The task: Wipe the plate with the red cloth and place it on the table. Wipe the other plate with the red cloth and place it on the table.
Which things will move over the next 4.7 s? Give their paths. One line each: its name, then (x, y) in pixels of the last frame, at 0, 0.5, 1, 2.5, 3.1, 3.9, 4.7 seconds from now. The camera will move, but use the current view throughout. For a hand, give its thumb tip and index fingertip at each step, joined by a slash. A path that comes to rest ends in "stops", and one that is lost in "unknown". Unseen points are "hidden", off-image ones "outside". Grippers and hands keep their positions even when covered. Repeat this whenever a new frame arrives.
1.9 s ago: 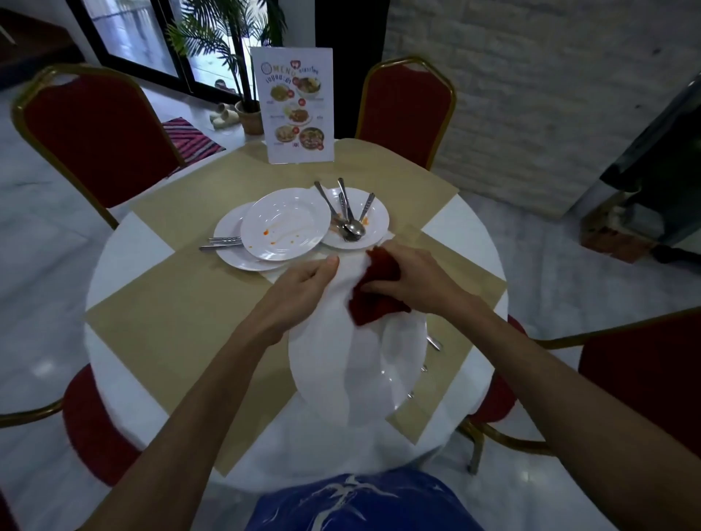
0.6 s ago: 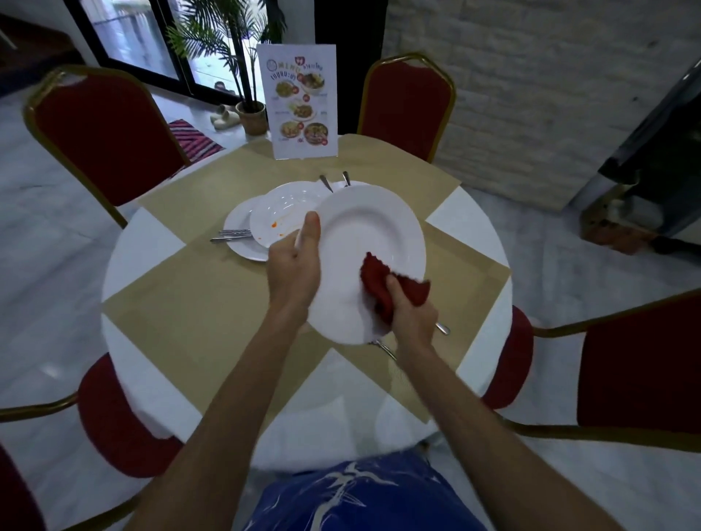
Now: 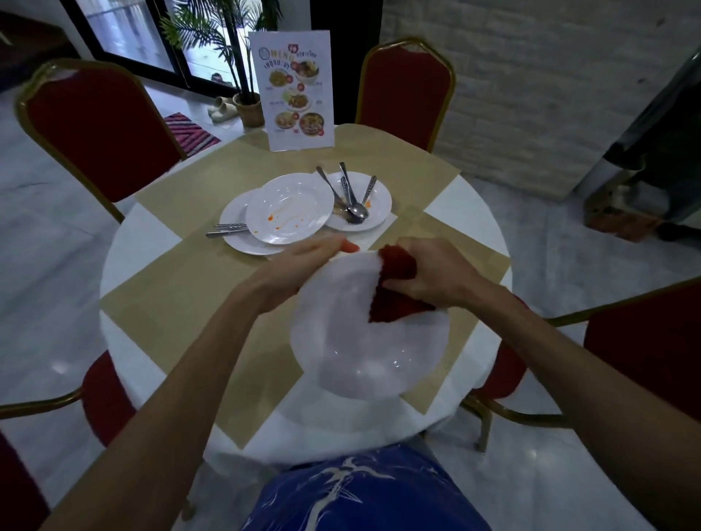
white plate: (369, 325) (382, 255) (445, 254) (451, 256) stops
red cloth: (396, 287) (416, 267) (478, 277) (498, 252) (406, 246) (347, 257) (346, 254)
white plate: (289, 208) (289, 208) (289, 208) (289, 208) (289, 208) (289, 208) (274, 212)
left hand: (346, 236)/(356, 259) (329, 199)/(337, 239) (397, 256)/(400, 249) (409, 259)/(416, 267) (355, 259)/(361, 262) (271, 250)/(278, 248) (273, 237)/(263, 226)
right hand: (383, 281)/(395, 271) (415, 255)/(426, 257) (477, 271)/(480, 269) (495, 243)/(501, 240) (403, 243)/(407, 230) (339, 255)/(338, 238) (343, 241)/(355, 245)

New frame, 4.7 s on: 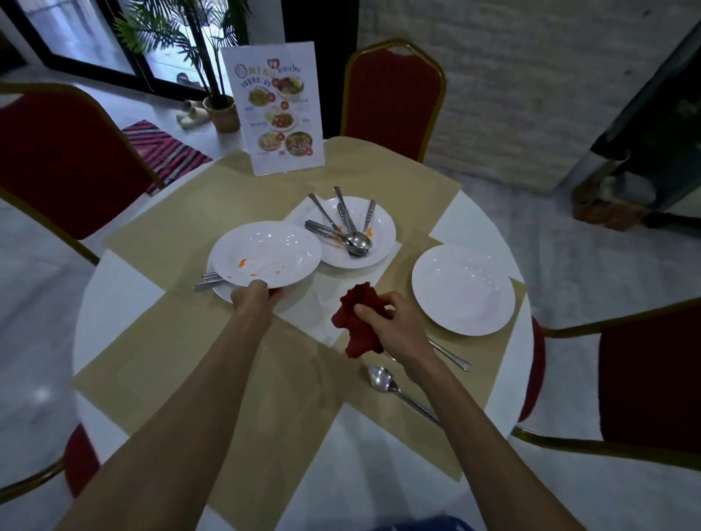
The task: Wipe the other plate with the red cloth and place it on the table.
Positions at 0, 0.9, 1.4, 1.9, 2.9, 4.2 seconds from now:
red cloth: (360, 319) (226, 358) (255, 340) (245, 387) (301, 399) (325, 361)
white plate: (266, 254) (292, 372) (297, 381) (298, 368) (279, 373) (310, 385)
left hand: (269, 291)/(256, 276) (167, 375)/(221, 361) (177, 370)/(224, 392) (194, 342)/(230, 369) (169, 351)/(201, 387) (221, 345)/(251, 370)
right hand: (357, 305)/(369, 305) (219, 345)/(237, 326) (246, 352)/(255, 332) (233, 398)/(243, 388) (298, 392)/(311, 376) (326, 363)/(336, 340)

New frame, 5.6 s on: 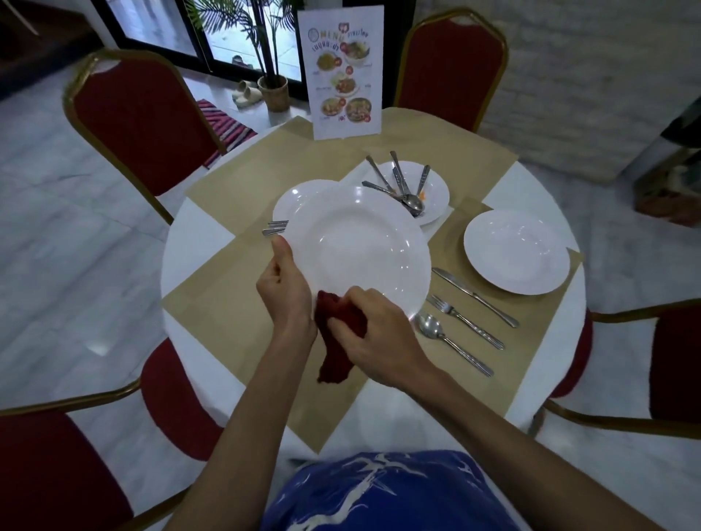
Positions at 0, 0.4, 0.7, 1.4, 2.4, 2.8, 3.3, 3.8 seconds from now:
red cloth: (336, 334) (353, 323) (380, 338) (348, 307) (433, 280) (433, 284) (412, 241) (447, 316)
white plate: (357, 257) (377, 263) (376, 286) (399, 309) (372, 307) (373, 283) (418, 340) (443, 259)
left hand: (279, 237)/(312, 249) (305, 240)/(328, 273) (309, 244)/(327, 281) (326, 254)/(342, 289) (336, 222)/(341, 256) (314, 242)/(323, 225) (403, 236)/(408, 267) (412, 211)/(433, 248)
right hand: (331, 319)/(344, 315) (345, 310)/(355, 304) (378, 324)/(381, 309) (349, 297)/(354, 277) (410, 271)/(435, 268) (407, 277)/(430, 274) (400, 267)/(400, 221) (444, 288)/(447, 301)

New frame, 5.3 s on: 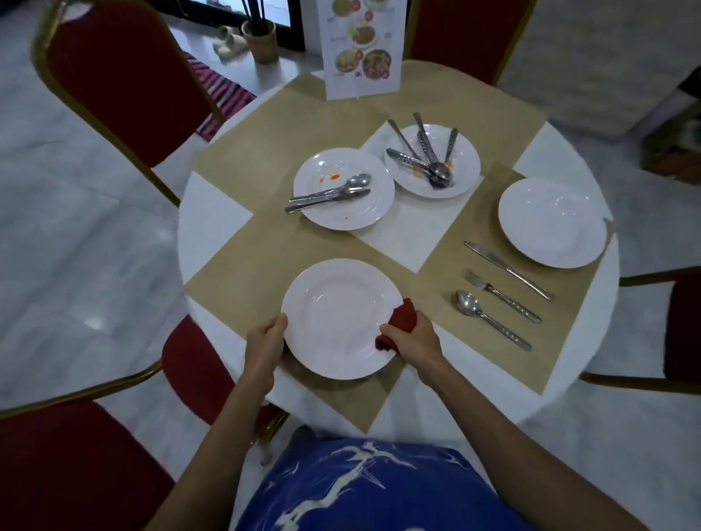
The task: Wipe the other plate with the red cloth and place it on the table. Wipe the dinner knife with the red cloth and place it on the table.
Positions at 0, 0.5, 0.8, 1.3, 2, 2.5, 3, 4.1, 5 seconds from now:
red cloth: (399, 324) (413, 337) (414, 338) (437, 319) (382, 271) (391, 280) (366, 259) (423, 224) (364, 220)
white plate: (344, 319) (357, 330) stops
silver dinner knife: (329, 199) (329, 199) (329, 199) (329, 199) (329, 199) (325, 207) (334, 221) (344, 235) (346, 240)
left hand: (285, 316)/(293, 317) (296, 332)/(300, 351) (297, 333)/(299, 353) (298, 320)/(292, 348) (276, 206)/(281, 210) (299, 224)/(300, 232) (316, 256)/(321, 262) (318, 275)/(313, 297) (323, 260)/(319, 269)
right hand: (381, 328)/(401, 315) (396, 342)/(415, 326) (395, 341)/(415, 326) (428, 314)/(435, 307) (398, 253)/(386, 261) (411, 260)/(392, 268) (378, 242)/(362, 248) (432, 215)/(417, 210) (365, 213)/(358, 215)

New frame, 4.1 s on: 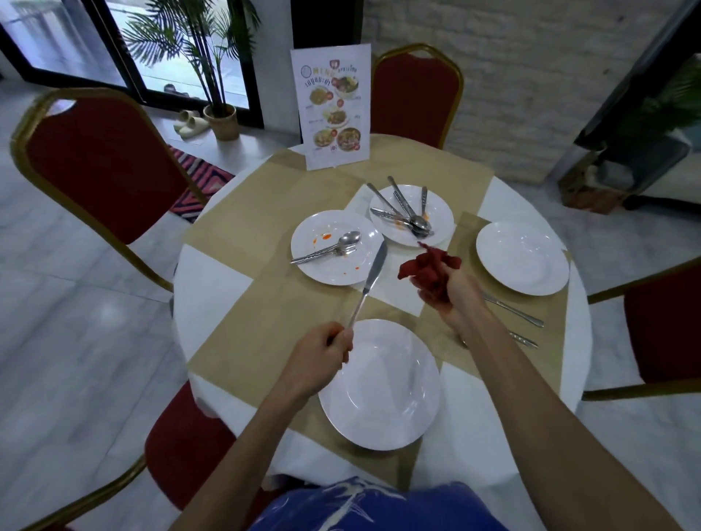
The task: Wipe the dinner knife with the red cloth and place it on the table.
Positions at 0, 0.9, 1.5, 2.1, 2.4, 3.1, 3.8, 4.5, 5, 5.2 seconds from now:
red cloth: (429, 270) (382, 273) (413, 265) (439, 257) (359, 294) (368, 288) (337, 310) (368, 293) (402, 274) (382, 305)
silver dinner knife: (366, 289) (368, 293) (338, 292) (337, 299) (367, 261) (368, 291) (341, 273) (360, 321) (305, 335) (295, 338)
left hand: (348, 330)/(348, 353) (353, 315)/(348, 324) (317, 321)/(329, 334) (313, 334)/(325, 353) (352, 309)/(357, 326) (359, 319)/(366, 338) (329, 339)/(342, 349) (357, 344)/(361, 355) (301, 360)/(308, 370) (294, 353)/(297, 356)
right hand: (436, 262)/(423, 259) (381, 267)/(376, 269) (416, 256)/(409, 259) (445, 246)/(436, 247) (368, 274)/(354, 288) (370, 273)/(360, 285) (337, 294)/(329, 308) (368, 279)/(366, 284) (404, 263)/(399, 270) (386, 292)/(380, 299)

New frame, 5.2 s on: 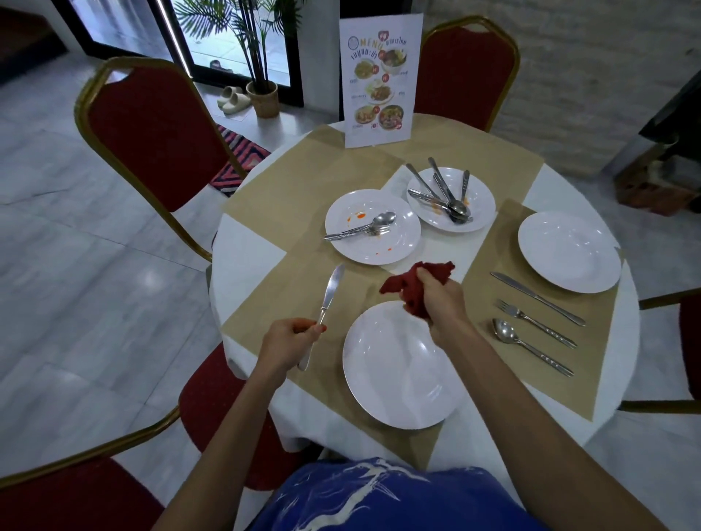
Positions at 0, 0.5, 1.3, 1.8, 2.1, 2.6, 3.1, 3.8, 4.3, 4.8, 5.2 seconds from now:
red cloth: (414, 286) (404, 304) (412, 296) (411, 295) (411, 295) (409, 294) (410, 295) (410, 295) (408, 296) (407, 302) (413, 301)
silver dinner knife: (323, 311) (338, 323) (341, 325) (342, 327) (342, 327) (342, 326) (342, 326) (332, 321) (336, 322) (335, 323) (331, 327)
left hand: (322, 324)/(324, 328) (333, 335)/(330, 332) (332, 336)/(331, 334) (331, 339)/(329, 339) (331, 340)/(327, 342) (331, 339)/(327, 342) (332, 335)/(327, 339) (314, 330)/(320, 333) (317, 328)/(331, 326) (320, 327)/(328, 320) (332, 261)/(336, 253)
right hand: (419, 273)/(412, 280) (409, 292)/(403, 297) (416, 283)/(410, 288) (415, 281)/(410, 287) (415, 281)/(410, 288) (413, 280)/(408, 286) (413, 281)/(407, 288) (413, 281)/(407, 287) (412, 285)/(404, 291) (410, 289)/(404, 294) (417, 288)/(408, 294)

